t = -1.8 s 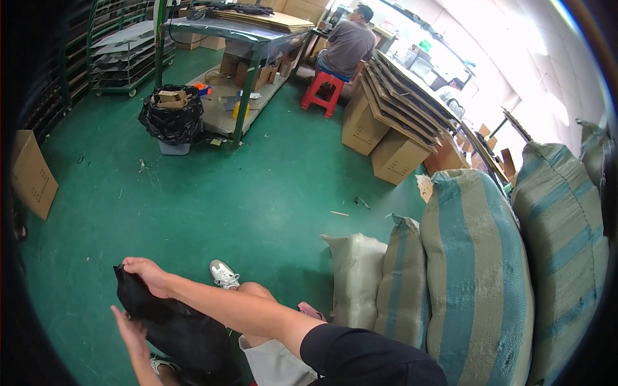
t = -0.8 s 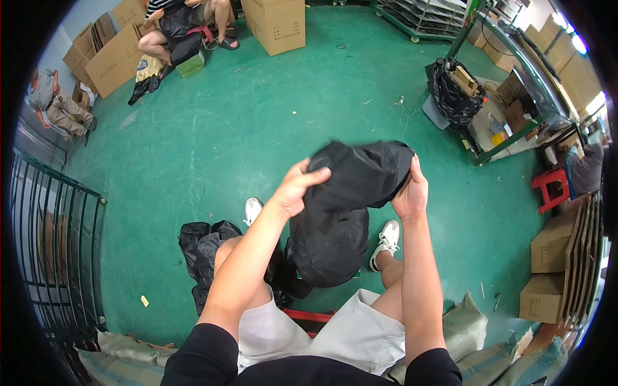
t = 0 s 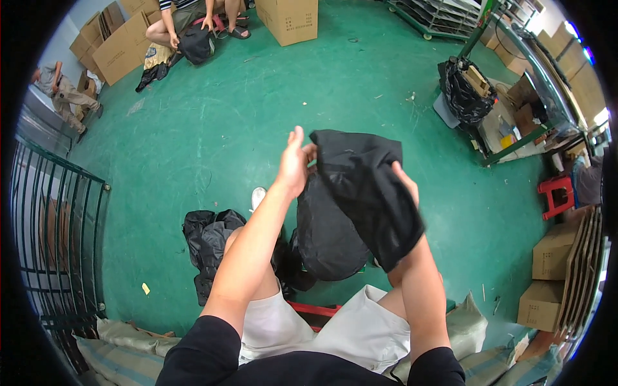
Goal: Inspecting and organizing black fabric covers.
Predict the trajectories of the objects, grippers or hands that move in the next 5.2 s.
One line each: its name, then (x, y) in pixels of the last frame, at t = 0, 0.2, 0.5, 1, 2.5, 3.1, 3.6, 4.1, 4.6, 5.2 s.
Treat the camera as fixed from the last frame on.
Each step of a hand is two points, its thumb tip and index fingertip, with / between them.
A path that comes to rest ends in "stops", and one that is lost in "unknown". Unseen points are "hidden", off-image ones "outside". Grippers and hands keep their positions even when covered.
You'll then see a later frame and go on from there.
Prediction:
black fabric cover: (370, 191) (377, 192) (378, 189) (356, 178) (335, 215) stops
left hand: (299, 131)/(315, 135) (340, 158)/(357, 172) (349, 173)/(363, 178) (321, 148)/(310, 129) (303, 225)/(296, 215) (312, 245)/(307, 251) (312, 248)/(299, 247) (346, 224)/(335, 199) (345, 227)/(334, 202) (344, 230)/(331, 208)
right hand: (394, 164)/(374, 160) (406, 160)/(380, 158) (419, 155)/(398, 152) (418, 170)/(409, 168) (367, 234)/(372, 235) (369, 247)/(375, 249) (371, 250)/(376, 250) (383, 172)/(389, 174) (357, 169)/(351, 176) (345, 192)/(352, 176)

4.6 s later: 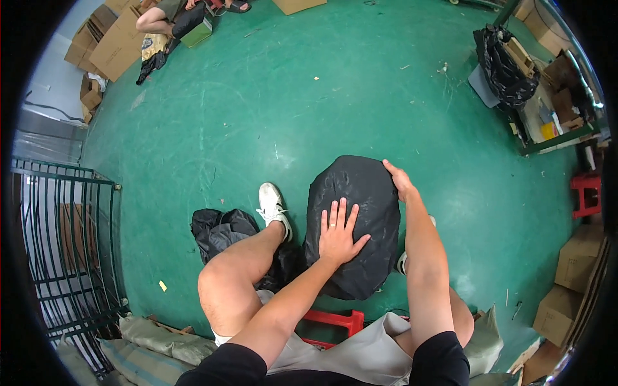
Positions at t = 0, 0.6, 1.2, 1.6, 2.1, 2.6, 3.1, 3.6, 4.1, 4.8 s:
black fabric cover: hidden hidden hidden (222, 290) (190, 287) (284, 222) (384, 229) (376, 219) (365, 202) (404, 217)
left hand: (366, 236)/(354, 205) (365, 238)/(351, 213) (292, 331)/(310, 314) (248, 288)/(233, 283) (178, 269)/(174, 266) (237, 176)/(270, 181) (362, 163)/(367, 129) (352, 178)/(347, 167) (328, 154)/(312, 164) (391, 220)/(374, 174)
right hand: (385, 160)/(378, 167) (368, 193)/(377, 174) (364, 295)/(362, 276) (371, 263)/(371, 242) (357, 257)/(357, 234) (338, 255)/(339, 215) (433, 182)/(409, 176) (398, 235)/(396, 191) (408, 193)/(402, 186) (435, 187)/(425, 178)

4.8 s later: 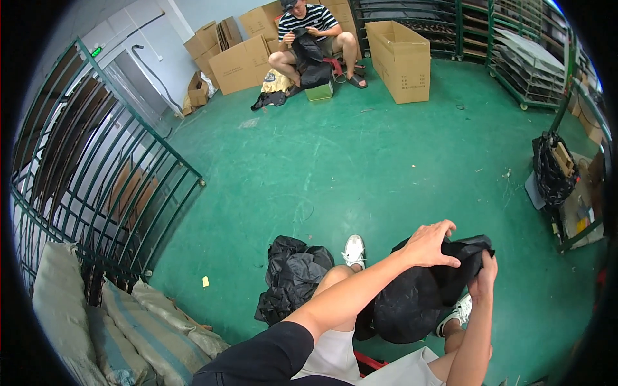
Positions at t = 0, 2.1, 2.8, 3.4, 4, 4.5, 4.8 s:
black fabric cover: (462, 265) (455, 232) (447, 253) (445, 240) (450, 260) (457, 256) (461, 253)
left hand: (456, 261)/(450, 232) (422, 191)/(424, 191) (419, 200)/(429, 211) (418, 193)/(430, 204) (427, 252)/(443, 236) (421, 228)/(444, 214) (433, 216)/(440, 220)
right hand: (483, 249)/(478, 243) (497, 245)/(493, 241) (496, 254)/(487, 244) (496, 245)/(484, 244) (493, 254)/(493, 242) (510, 261)/(503, 244) (522, 248)/(509, 238)

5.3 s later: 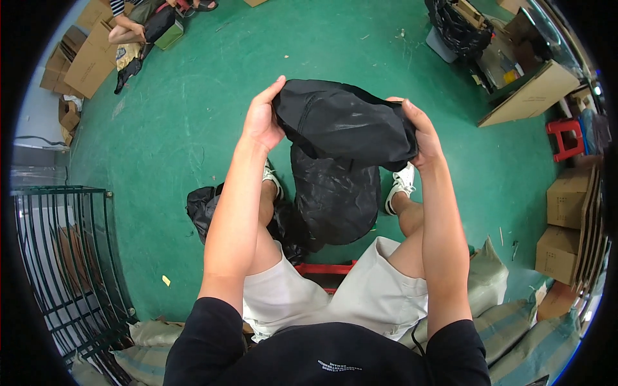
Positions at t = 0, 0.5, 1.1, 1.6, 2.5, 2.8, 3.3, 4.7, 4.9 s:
black fabric cover: (346, 124) (340, 126) (373, 125) (387, 125) (366, 110) (355, 109) (386, 140) (353, 120) (352, 121)
left hand: (282, 78)/(297, 84) (264, 74)/(285, 80) (296, 83)/(308, 65) (324, 94)/(327, 77) (303, 121)/(310, 67) (284, 102)/(279, 62) (306, 129)/(325, 86) (287, 89)/(317, 90) (298, 95)/(320, 98)
right hand: (403, 100)/(390, 104) (405, 108)/(387, 117) (442, 109)/(423, 96) (453, 102)/(434, 95) (414, 113)/(405, 110) (433, 102)/(415, 99) (473, 129)/(453, 115) (421, 97)/(408, 93) (407, 94)/(401, 89)

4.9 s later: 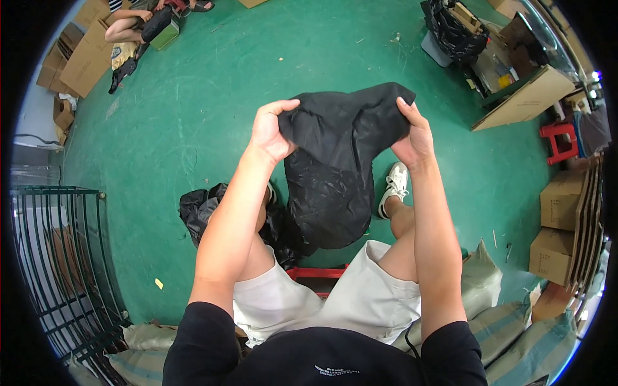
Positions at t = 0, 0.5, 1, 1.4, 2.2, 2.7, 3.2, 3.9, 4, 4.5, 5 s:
black fabric cover: (345, 125) (324, 90) (328, 177) (331, 179) (332, 179) (333, 209) stops
black fabric cover: hidden hidden hidden hidden hidden hidden hidden (252, 113) (349, 110) (329, 155) (323, 155)
left hand: (292, 99)/(313, 102) (278, 78)/(295, 71) (298, 173)/(300, 179) (303, 208)/(303, 220) (308, 220)/(306, 228) (164, 196)/(163, 197) (259, 220)/(260, 222) (220, 131)/(229, 149) (328, 110)/(331, 123) (315, 137)/(335, 113) unknown
right hand: (401, 99)/(395, 93) (380, 84)/(376, 73) (364, 175)/(365, 173) (365, 203)/(367, 206) (372, 210)/(376, 214) (349, 203)/(352, 195) (347, 200)/(350, 186) (311, 187)/(311, 146) (316, 187)/(313, 142) (340, 169)/(324, 151) (331, 165)/(327, 163)

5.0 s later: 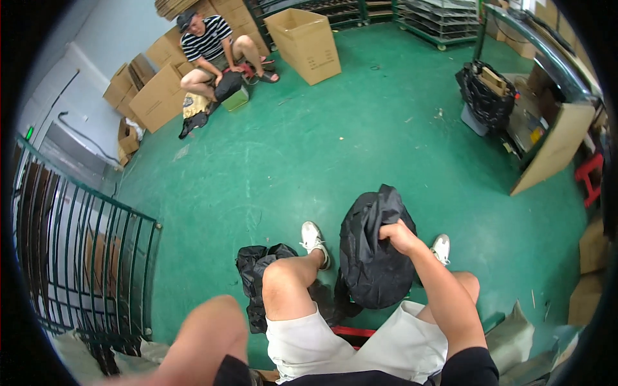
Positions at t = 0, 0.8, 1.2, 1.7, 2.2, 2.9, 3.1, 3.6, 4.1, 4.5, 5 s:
black fabric cover: (375, 227) (372, 222) (368, 224) (371, 226) (368, 228) (384, 214) (394, 210) (365, 187) (375, 201) (393, 212) (390, 211)
right hand: (381, 235)/(378, 234) (372, 235)/(368, 230) (368, 240)/(364, 233) (369, 240)/(365, 232) (369, 240)/(365, 234) (391, 215)/(380, 204) (400, 220)/(386, 203) (410, 188)/(404, 186) (389, 213)/(391, 188) (411, 204)/(395, 194) (436, 188)/(430, 182)

